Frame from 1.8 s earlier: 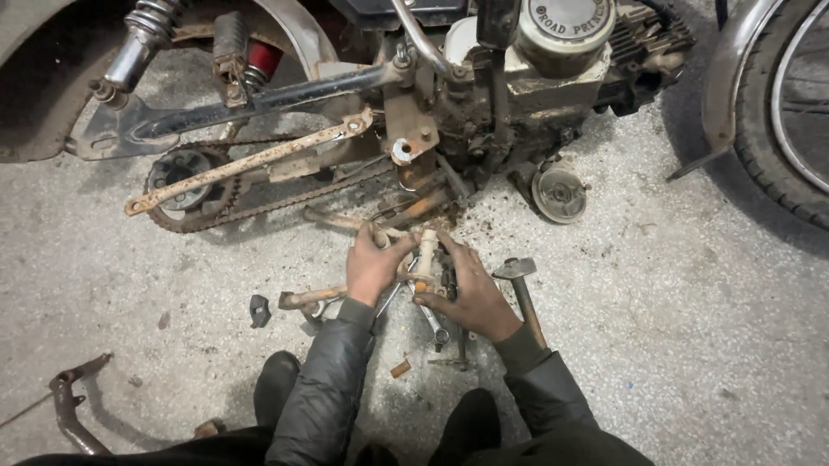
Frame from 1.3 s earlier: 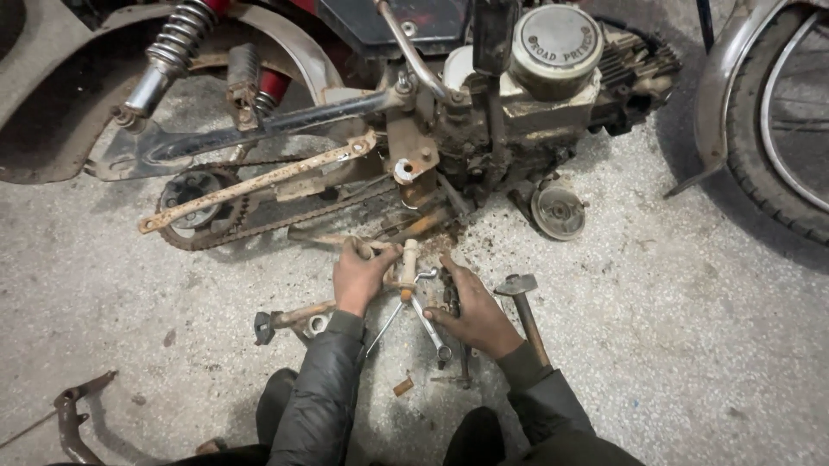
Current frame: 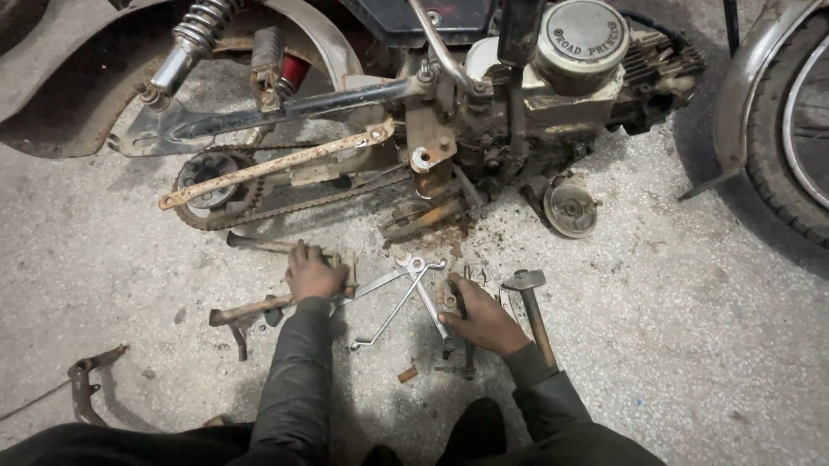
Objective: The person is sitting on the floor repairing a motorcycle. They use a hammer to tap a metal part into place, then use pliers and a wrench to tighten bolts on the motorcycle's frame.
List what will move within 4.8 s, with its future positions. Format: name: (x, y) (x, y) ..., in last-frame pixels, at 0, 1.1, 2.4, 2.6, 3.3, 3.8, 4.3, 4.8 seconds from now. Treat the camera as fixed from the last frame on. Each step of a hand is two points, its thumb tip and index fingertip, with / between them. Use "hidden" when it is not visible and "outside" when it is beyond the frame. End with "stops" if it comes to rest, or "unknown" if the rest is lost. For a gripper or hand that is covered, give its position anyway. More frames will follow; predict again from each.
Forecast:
rusty U-shaped center stand: (285, 285) (264, 287) stops
wooden-handled hammer: (534, 312) (526, 299) (531, 308) (524, 309) (428, 323) (417, 335) (440, 287) (433, 288)
left hand: (347, 267)/(319, 250) (417, 149)/(423, 161) (421, 162)/(419, 166) (410, 163)/(413, 176) (399, 208)/(409, 220) (371, 193)/(385, 201) (366, 186)/(378, 194) (414, 155)/(403, 153)
right hand: (438, 321)/(449, 279) (473, 308)/(486, 288) (526, 316)/(538, 311) (516, 308)/(523, 312) (412, 286)/(415, 287) (406, 289)/(415, 295) (417, 236)/(426, 233) (406, 236)/(414, 232)

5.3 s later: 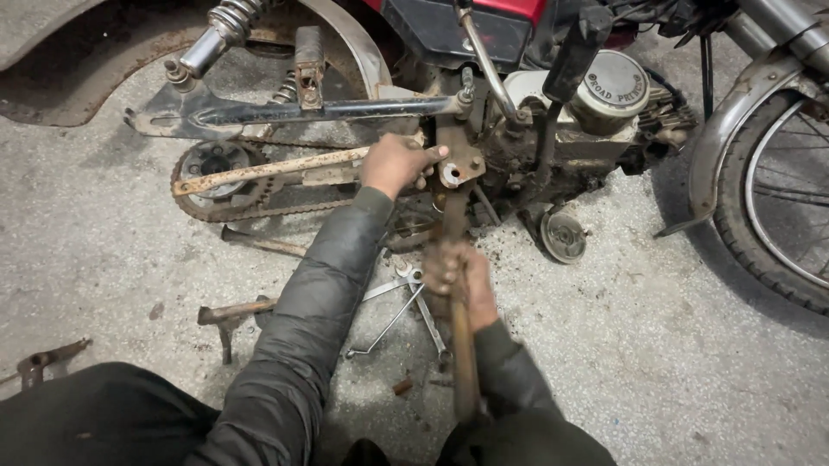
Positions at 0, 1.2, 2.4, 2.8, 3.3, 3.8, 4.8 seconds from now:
wooden-handled hammer: (460, 300) (462, 275) (414, 233) (423, 265) (425, 260) (428, 240) (505, 285)
left hand: (441, 154)/(427, 175) (445, 156)/(433, 171) (445, 156)/(436, 155) (445, 157)/(436, 152) (447, 159)/(438, 156) (446, 157)/(440, 156) (444, 196)/(436, 188)
right hand: (445, 252)/(450, 256) (445, 274)/(460, 261) (487, 253)/(463, 269) (454, 245)/(454, 263) (440, 244)/(441, 247) (442, 246)/(441, 244) (492, 295)/(508, 299)

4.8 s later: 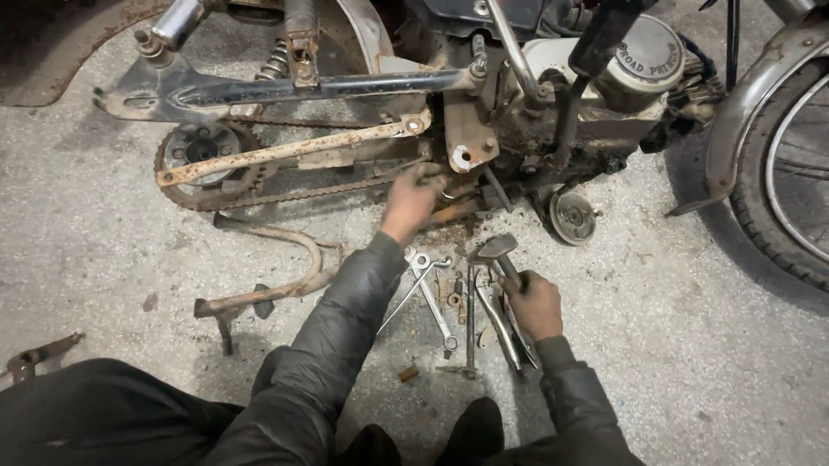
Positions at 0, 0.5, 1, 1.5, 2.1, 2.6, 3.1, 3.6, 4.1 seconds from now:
wooden-handled hammer: (518, 282) (532, 283) (533, 312) stops
long dark axle bolt: (470, 318) (470, 318) (470, 318) (469, 320) (461, 301) (470, 300) (472, 313) stops
left hand: (449, 182)/(440, 173) (434, 199)/(433, 187) (448, 217)/(445, 192) (418, 213)/(426, 216) (452, 252)/(447, 250) (442, 284)/(434, 281) (466, 256)/(468, 248) (455, 210)/(451, 198) (445, 195)/(443, 196)
right hand: (497, 282)/(513, 285) (515, 265)/(519, 260) (449, 328)/(466, 300) (477, 324)/(466, 323) (462, 311)/(459, 316) (471, 342)/(487, 323) (465, 274)/(472, 236) (464, 215)/(462, 219) (456, 203)/(470, 200)

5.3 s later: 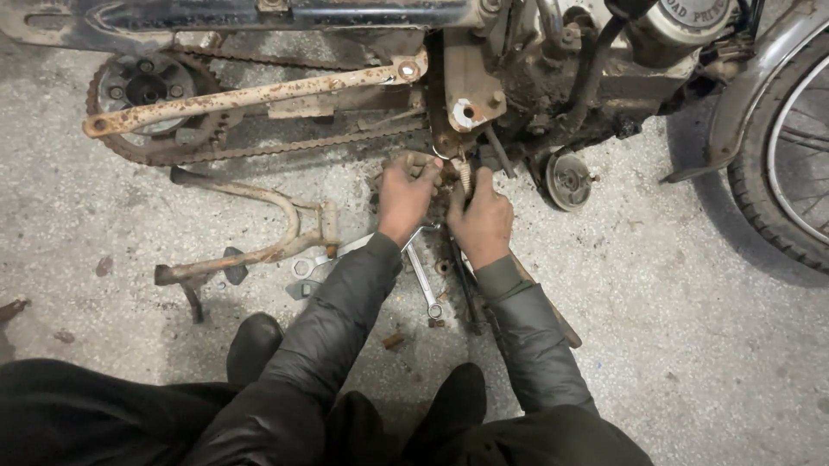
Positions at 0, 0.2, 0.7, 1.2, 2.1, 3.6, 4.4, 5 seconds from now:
small beige strip: (462, 173) (468, 167) (459, 176) (468, 167) (456, 169) (450, 186) (452, 150) (458, 167)
left hand: (436, 162)/(436, 167) (436, 163)/(434, 168) (440, 163)/(436, 167) (435, 164)/(432, 167) (432, 164)/(429, 168) (443, 172)/(440, 166) (412, 157)/(408, 156) (419, 150)/(413, 152)
right hand: (461, 188)/(472, 188) (466, 183)/(478, 177) (460, 194)/(471, 191) (470, 181)/(488, 169) (447, 193)/(461, 190) (447, 185)/(458, 163) (453, 161)/(454, 151) (462, 181)/(453, 163)

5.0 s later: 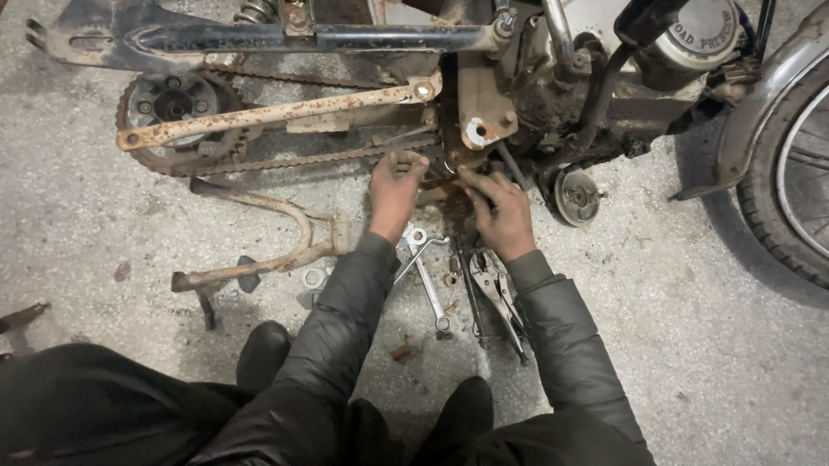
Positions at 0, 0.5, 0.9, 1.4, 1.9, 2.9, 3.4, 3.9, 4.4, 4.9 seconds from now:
small beige strip: (466, 179) (497, 205) (484, 199) (456, 198) (455, 190) (454, 174) (454, 178) (460, 183) hidden hidden
left hand: (429, 162)/(423, 164) (413, 159)/(407, 160) (437, 163)/(430, 159) (461, 172)/(450, 183) (455, 164)/(446, 163) (465, 181)/(456, 173) (466, 179)/(455, 176) (461, 200)/(457, 188) (452, 176)/(447, 167) (446, 184)/(445, 143)
right hand: (470, 192)/(461, 175) (497, 211)/(499, 199) (490, 206)/(493, 193) (455, 206)/(467, 187) (435, 251)/(448, 233) (431, 260)/(434, 241) (431, 262)/(432, 252) (455, 211)/(460, 191) (437, 243)/(438, 229) (433, 247)/(431, 241)

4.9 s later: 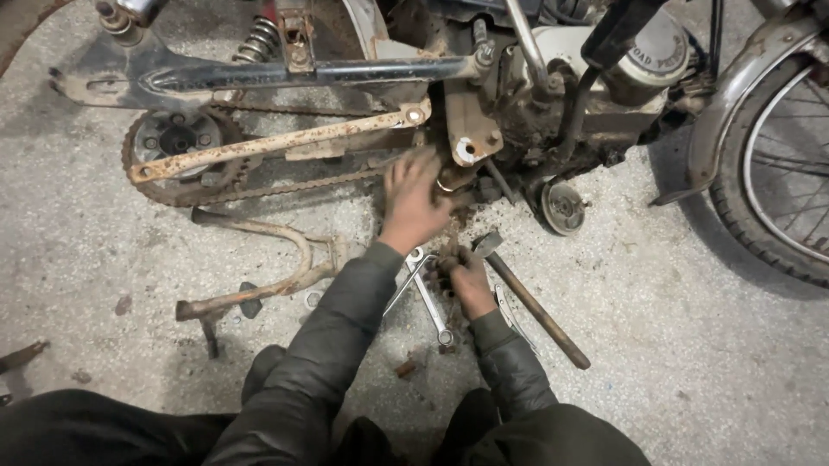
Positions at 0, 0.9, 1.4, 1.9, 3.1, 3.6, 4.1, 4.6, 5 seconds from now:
silver locking pliers: (506, 312) (506, 312) (506, 312) (506, 312) (506, 312) (525, 322) (546, 323) (497, 255) (469, 208)
thin offset ring wrench: (407, 283) (407, 283) (407, 283) (407, 283) (407, 283) (431, 308) (433, 309) (421, 306) (421, 306)
left hand: (445, 200)/(441, 162) (463, 234)/(454, 179) (450, 228)/(452, 185) (409, 184)/(406, 171) (428, 275)/(429, 256) (434, 286)/(435, 262) (447, 271)/(438, 256) (487, 246)/(484, 234) (487, 217)/(501, 228)
right hand: (436, 261)/(432, 255) (431, 285)/(426, 277) (423, 299)/(418, 292) (433, 299)/(426, 293) (485, 324)/(505, 310) (492, 334)/(511, 320) (489, 338)/(488, 335) (447, 277)/(451, 281) (445, 239)/(454, 233)

